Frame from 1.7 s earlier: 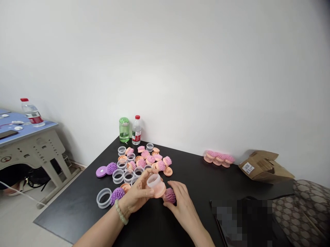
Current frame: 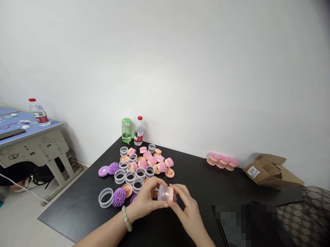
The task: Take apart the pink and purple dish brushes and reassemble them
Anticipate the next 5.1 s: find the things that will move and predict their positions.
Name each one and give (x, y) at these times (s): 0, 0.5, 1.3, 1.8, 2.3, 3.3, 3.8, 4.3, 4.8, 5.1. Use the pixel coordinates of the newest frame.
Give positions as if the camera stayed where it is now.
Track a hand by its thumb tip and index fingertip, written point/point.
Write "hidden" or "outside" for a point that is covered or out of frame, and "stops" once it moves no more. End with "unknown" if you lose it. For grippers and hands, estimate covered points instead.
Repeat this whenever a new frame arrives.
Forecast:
pink bristle brush head: (175, 198) (175, 198) (175, 198) (175, 198) (164, 194) (164, 190) stops
clear plastic brush body: (164, 193) (165, 194) (155, 188) (157, 201) (153, 198) hidden hidden hidden hidden hidden
peach brush cap: (171, 196) (172, 198) (174, 196) (182, 202) (172, 201) stops
pink bristle brush head: (213, 156) (213, 156) (213, 156) (213, 156) (213, 156) (211, 158) (189, 173) (174, 191) (178, 195) (177, 194)
clear plastic brush body: (212, 159) (212, 159) (212, 159) (212, 159) (212, 159) (208, 161) (183, 174) (166, 194) (171, 194) (170, 193)
peach brush cap: (211, 162) (211, 162) (211, 162) (211, 162) (211, 162) (207, 164) (179, 177) (161, 195) (165, 196) (164, 196)
left hand: (170, 206)/(167, 187) (170, 203)/(168, 188) (159, 182)/(157, 186) (156, 208)/(161, 196) (163, 213)/(160, 191) (160, 188)/(162, 192) (166, 200)/(167, 191) (164, 196)/(165, 191) (167, 199)/(167, 197) (167, 199)/(166, 197)
right hand: (169, 202)/(169, 185) (168, 203)/(170, 190) (174, 199)/(174, 190) (187, 211)/(183, 202) (172, 202)/(171, 183) (208, 158)/(211, 154) (185, 176)/(187, 173) (171, 193)/(168, 186) (170, 202)/(171, 184) (170, 203)/(171, 184)

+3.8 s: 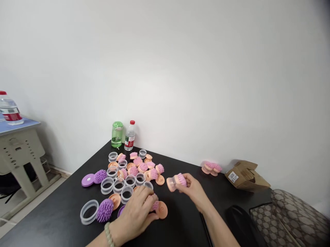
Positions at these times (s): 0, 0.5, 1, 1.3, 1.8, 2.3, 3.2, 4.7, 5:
pink bristle brush head: (180, 180) (168, 202) (173, 206) (172, 205) (171, 206) (175, 218) (174, 198) (166, 188) (166, 188)
clear plastic brush body: (174, 183) (160, 206) (163, 207) (162, 206) (162, 208) (164, 217) (157, 200) (158, 205) (157, 207)
peach brush cap: (170, 185) (154, 208) (158, 209) (156, 209) (156, 210) (156, 217) (161, 210) (165, 209) (166, 211)
left hand: (158, 211)/(159, 200) (155, 206)/(157, 200) (158, 209)/(158, 207) (159, 210)/(158, 208) (158, 214)/(158, 209) (159, 220)/(155, 208) (153, 207)/(155, 189) (163, 217)/(156, 200) (163, 215)/(154, 204)
right hand: (175, 183)/(177, 179) (162, 202)/(159, 195) (161, 212)/(162, 193) (160, 213)/(162, 192) (161, 218)/(162, 195) (162, 235)/(164, 209) (168, 201)/(172, 191) (158, 220)/(161, 196) (160, 217)/(161, 202)

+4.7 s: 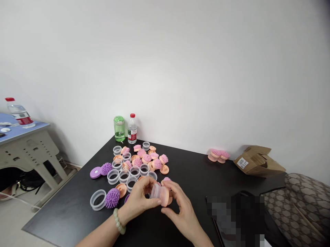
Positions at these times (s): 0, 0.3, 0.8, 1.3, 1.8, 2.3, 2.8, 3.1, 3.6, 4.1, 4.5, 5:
clear plastic brush body: (157, 193) (156, 195) (158, 201) (155, 202) stops
peach brush cap: (164, 196) (165, 198) (183, 185) (172, 186) (172, 181) stops
pink bristle brush head: (214, 152) (214, 152) (214, 152) (214, 152) (214, 152) (211, 157) (208, 161) (185, 180) (171, 196) stops
clear plastic brush body: (213, 156) (213, 156) (213, 156) (213, 156) (213, 156) (209, 160) (206, 164) (178, 184) (161, 199) (161, 195) stops
peach brush cap: (212, 158) (212, 158) (212, 158) (212, 158) (212, 158) (208, 164) (204, 167) (172, 186) (155, 200) stops
left hand: (164, 204)/(158, 188) (165, 201)/(157, 192) (161, 206)/(162, 195) (152, 209)/(166, 197) (160, 208)/(167, 196) (156, 187)/(162, 187) (156, 191)/(164, 189) (166, 208)/(165, 183) (162, 198)/(164, 192) (162, 198)/(164, 193) (161, 198)/(162, 194) (162, 201)/(163, 195)
right hand: (161, 206)/(163, 184) (163, 204)/(163, 190) (182, 187)/(183, 184) (173, 189)/(174, 190) (186, 174)/(186, 168) (207, 153)/(210, 148) (203, 162)/(205, 159) (179, 182)/(179, 174) (164, 196)/(163, 189) (163, 207)/(165, 182) (164, 204)/(165, 182) (164, 206)/(164, 185)

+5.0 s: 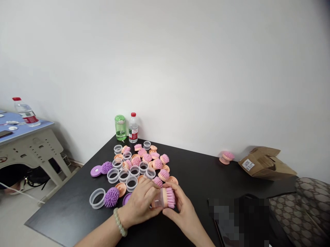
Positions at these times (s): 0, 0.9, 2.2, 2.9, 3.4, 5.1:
pink bristle brush head: (169, 198) (186, 196) (182, 196) stops
clear plastic brush body: (158, 198) (156, 187) (157, 200) (158, 200) (161, 215) hidden
peach brush cap: (153, 200) (154, 196) (165, 202) (167, 204) (194, 199) (180, 191)
pink bristle brush head: (227, 155) (227, 155) (227, 155) (227, 155) (227, 155) (221, 159)
clear plastic brush body: (225, 158) (225, 158) (225, 158) (225, 158) (225, 158) (219, 161)
peach brush cap: (224, 161) (224, 161) (224, 161) (224, 161) (224, 161) (216, 163)
left hand: (161, 202)/(162, 196) (152, 189)/(157, 176) (163, 226)/(157, 192) (163, 219)/(159, 192) (170, 233)/(167, 207) (164, 200)/(169, 199)
right hand: (163, 207)/(164, 186) (184, 202)/(181, 191) (160, 215)/(163, 190) (163, 210)/(163, 195) (195, 205)/(197, 200) (214, 156)/(217, 153)

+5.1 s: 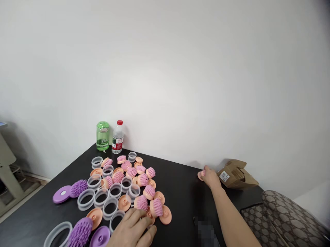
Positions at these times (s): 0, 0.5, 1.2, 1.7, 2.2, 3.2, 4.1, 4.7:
pink bristle brush head: (205, 173) (163, 223) (157, 236) (155, 235) (153, 233) (153, 230) (177, 241) (165, 232)
clear plastic brush body: (202, 175) (152, 238) outside outside outside outside outside outside
peach brush cap: (200, 176) (145, 241) hidden hidden hidden outside outside outside
left hand: (151, 231)/(157, 229) (150, 244)/(150, 212) (145, 232)/(143, 216) (144, 233)/(144, 216) (144, 231)/(145, 218) (150, 240)/(145, 218) (131, 222)/(141, 229) (139, 242)/(143, 212)
right hand: (198, 169)/(200, 166) (152, 216)/(156, 203) (143, 238)/(146, 216) (143, 246)/(149, 210) (144, 236)/(150, 210) (143, 233)/(148, 207) (169, 244)/(171, 236) (165, 229)/(165, 221)

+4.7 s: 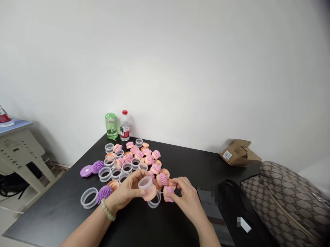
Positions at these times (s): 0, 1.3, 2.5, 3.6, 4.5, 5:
pink bristle brush head: (151, 176) (151, 176) (151, 176) (151, 163) stops
pink bristle brush head: (162, 179) (162, 179) (162, 179) (161, 164) stops
peach brush cap: (171, 183) (171, 183) (171, 183) (166, 161) (170, 168) (170, 168)
pink bristle brush head: (169, 193) hidden (168, 192) (163, 171) (166, 176) (166, 176)
clear plastic brush body: (146, 185) (150, 190) (138, 205) hidden hidden hidden
peach brush cap: (150, 193) (158, 193) (163, 212) (159, 186) (162, 187) (162, 187)
left hand: (147, 193)/(150, 178) (153, 203)/(151, 182) (137, 217)/(146, 199) (148, 196)/(153, 179) (146, 191)/(152, 174) (144, 190)/(150, 173)
right hand: (169, 192)/(168, 186) (155, 201)/(156, 183) (166, 222)/(164, 216) (153, 190)/(158, 166) (207, 233)/(226, 222) (212, 216)/(225, 210)

